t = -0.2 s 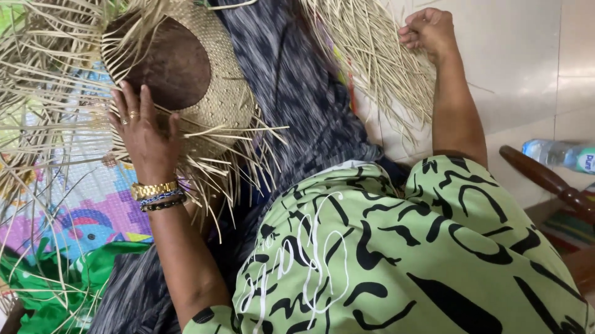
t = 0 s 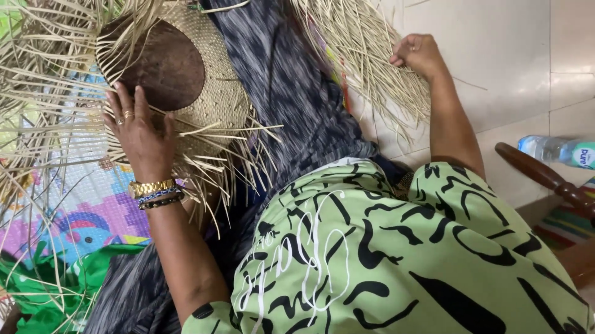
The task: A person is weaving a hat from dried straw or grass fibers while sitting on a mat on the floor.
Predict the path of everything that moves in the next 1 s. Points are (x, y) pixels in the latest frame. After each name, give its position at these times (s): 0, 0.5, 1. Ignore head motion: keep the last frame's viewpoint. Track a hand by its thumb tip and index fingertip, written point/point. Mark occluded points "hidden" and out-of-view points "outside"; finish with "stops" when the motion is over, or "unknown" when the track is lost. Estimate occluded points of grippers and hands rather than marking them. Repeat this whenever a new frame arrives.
thin dried straw strand: hidden (394, 91) (402, 78)
right hand: (397, 50)/(394, 53) (400, 99)/(397, 107) (406, 85)/(402, 86)

